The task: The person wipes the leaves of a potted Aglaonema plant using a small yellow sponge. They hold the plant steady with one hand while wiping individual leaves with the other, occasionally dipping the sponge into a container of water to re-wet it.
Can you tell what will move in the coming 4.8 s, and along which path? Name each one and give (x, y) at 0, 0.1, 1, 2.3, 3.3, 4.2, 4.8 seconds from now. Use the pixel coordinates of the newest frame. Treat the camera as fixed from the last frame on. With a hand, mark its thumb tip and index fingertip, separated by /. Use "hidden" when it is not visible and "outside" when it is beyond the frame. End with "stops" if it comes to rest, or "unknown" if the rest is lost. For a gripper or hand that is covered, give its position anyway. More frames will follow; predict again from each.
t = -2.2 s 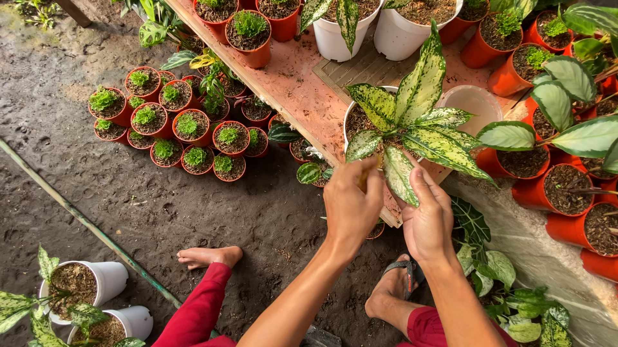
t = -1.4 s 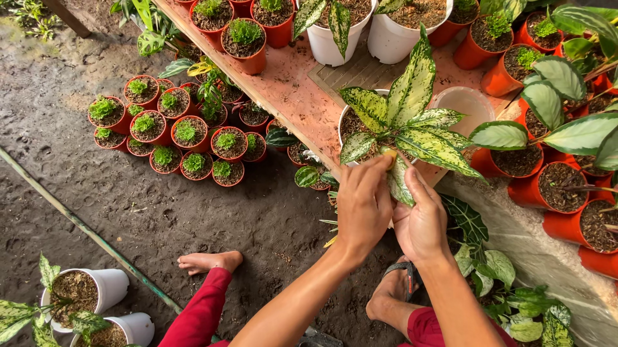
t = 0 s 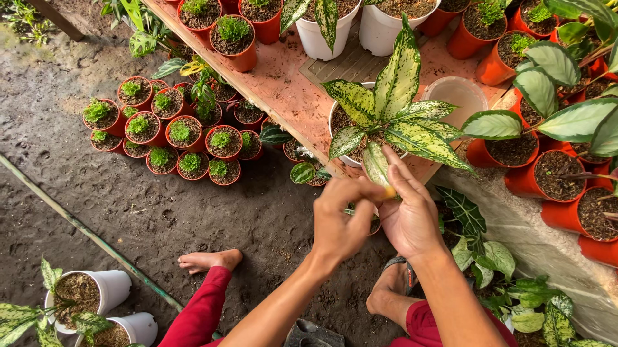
small yellow sponge: (389, 193) (369, 160) (368, 160) (387, 167) hidden (373, 174) (394, 163)
left hand: (365, 197)/(380, 189) (358, 175)/(361, 162) (355, 174)/(359, 163) (371, 177)/(383, 166) (366, 162)/(364, 164) (363, 189)/(364, 184) (381, 183)/(384, 175)
right hand: (397, 165)/(382, 145) (399, 165)/(382, 146) (394, 168)/(384, 144) (407, 163)/(390, 144) (404, 162)/(386, 145) (403, 163)/(384, 145) (424, 162)/(388, 149)

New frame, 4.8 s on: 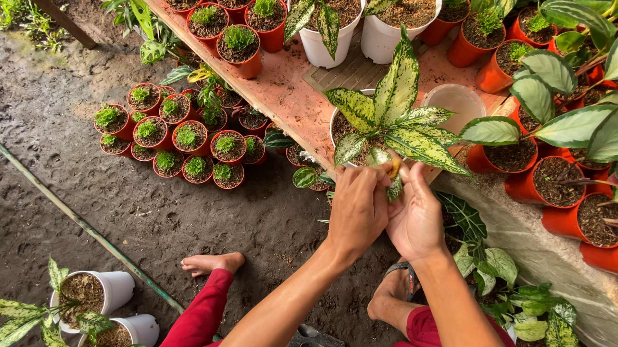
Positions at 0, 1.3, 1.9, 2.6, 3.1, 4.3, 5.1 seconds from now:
small yellow sponge: (394, 167) hidden hidden hidden (355, 158) (365, 154) (375, 146)
left hand: (382, 186)/(384, 178) (508, 80)/(525, 78) (460, 96)/(457, 99) (541, 62)/(542, 58) (352, 160)/(354, 145) (355, 168)/(359, 153) (369, 162)/(375, 146)
right hand: (424, 166)/(389, 153) (379, 188)/(384, 157) (394, 181)/(392, 159) (396, 170)/(394, 153) (387, 172)/(380, 159) (399, 169)/(379, 156) (406, 165)/(387, 155)

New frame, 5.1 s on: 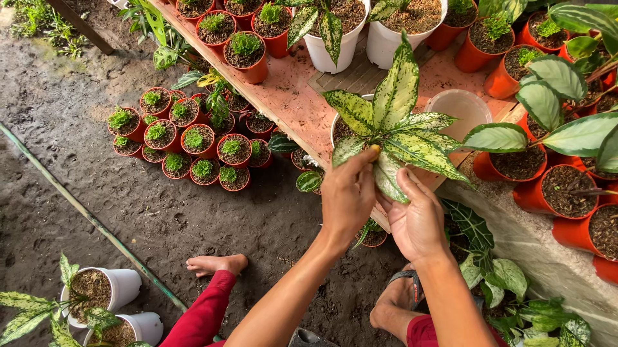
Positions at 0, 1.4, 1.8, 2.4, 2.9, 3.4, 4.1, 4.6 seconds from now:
small yellow sponge: (375, 149) (397, 176) (383, 170) (416, 183) (373, 153) (388, 176) (409, 209) (346, 176)
left hand: (369, 166)/(375, 149) (387, 198)/(398, 178) (366, 184)/(377, 171) (402, 207)/(416, 189) (361, 170)/(370, 153) (386, 181)/(399, 165) (384, 223)/(399, 214) (341, 184)/(339, 157)
right hand: (407, 169)/(387, 158) (419, 172)/(397, 164) (403, 172)/(385, 167) (431, 166)/(398, 164) (401, 176)/(384, 155) (418, 168)/(392, 160) (408, 173)/(385, 159) (374, 179)/(367, 183)

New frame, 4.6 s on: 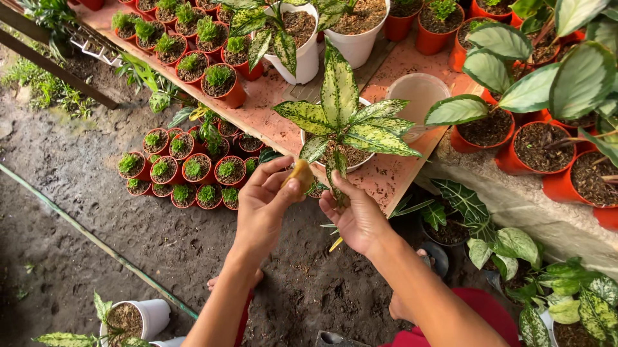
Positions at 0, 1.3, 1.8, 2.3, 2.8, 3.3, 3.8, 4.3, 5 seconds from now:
small yellow sponge: (300, 176) (332, 143) (332, 147) (352, 164) (376, 183) (425, 78) hidden hidden (332, 158)
left hand: (295, 184)/(292, 160) (318, 165)/(336, 143) (319, 167)/(332, 145) (344, 182)/(355, 148) (359, 207)/(375, 188) (420, 88)/(435, 71) (426, 83)/(423, 86) (426, 60)/(439, 47) (327, 166)/(333, 152)
right hand: (336, 175)/(334, 180) (366, 175)/(354, 169) (367, 174)/(356, 169) (383, 167)/(359, 161) (398, 165)/(354, 170) (363, 173)/(356, 159) (366, 168)/(353, 159) (371, 170)/(362, 153) (347, 176)/(344, 174)

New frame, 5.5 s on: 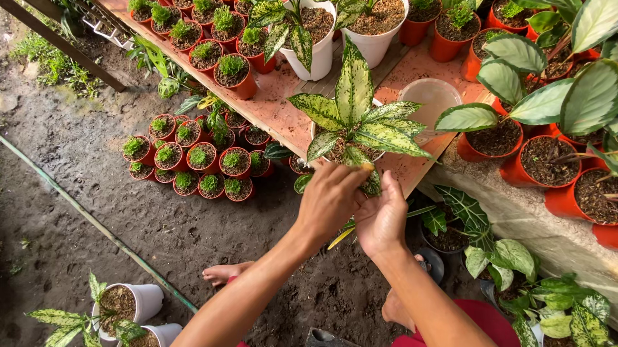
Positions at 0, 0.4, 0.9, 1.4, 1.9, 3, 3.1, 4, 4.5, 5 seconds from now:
small yellow sponge: (367, 169) (360, 164) (383, 192) (349, 147) hidden (368, 160) (376, 166) (310, 230) (318, 257) (330, 263)
left hand: (356, 188)/(364, 165) (344, 180)/(359, 167) (365, 205)/(377, 192) (334, 167)/(350, 145) (338, 168)/(361, 151) (359, 184)/(367, 157) (367, 190)/(373, 164) (305, 231)/(310, 222) (314, 259)/(316, 252) (326, 264)/(329, 257)
right hand: (389, 175)/(369, 172) (393, 174)/(375, 174) (400, 170)/(372, 178) (375, 182)/(369, 167) (379, 180)/(371, 166) (388, 176)/(366, 169) (395, 176)/(368, 169) (412, 188)/(421, 179) (392, 150)/(387, 152) (382, 153)/(378, 158)

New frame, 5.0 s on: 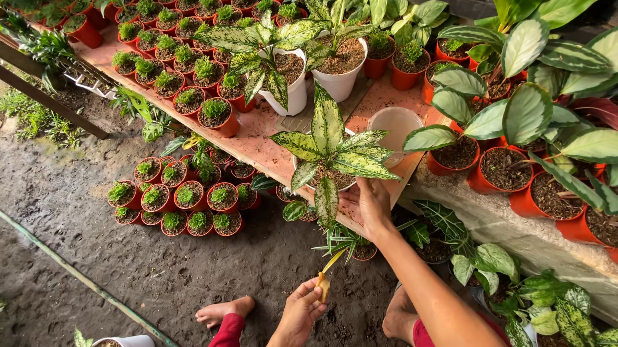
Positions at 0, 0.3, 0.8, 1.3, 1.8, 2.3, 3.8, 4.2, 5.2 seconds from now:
small yellow sponge: (323, 286) (315, 269) (363, 146) hidden hidden hidden (403, 101) (378, 121) (300, 181)
left hand: (319, 288)/(321, 281) (312, 274)/(313, 265) (365, 162)/(368, 143) (394, 130)/(393, 129) (396, 131)/(395, 124) (404, 122)/(402, 123) (402, 102)/(407, 100) (397, 122)/(398, 126) (292, 182)/(300, 166)
right hand: (359, 177)/(356, 181) (347, 194)/(342, 187) (365, 195)/(352, 202) (365, 196)/(352, 203) (364, 196)/(349, 199) (364, 194)/(349, 198) (370, 194)/(354, 200) (365, 196)/(345, 200) (333, 196)/(324, 193)

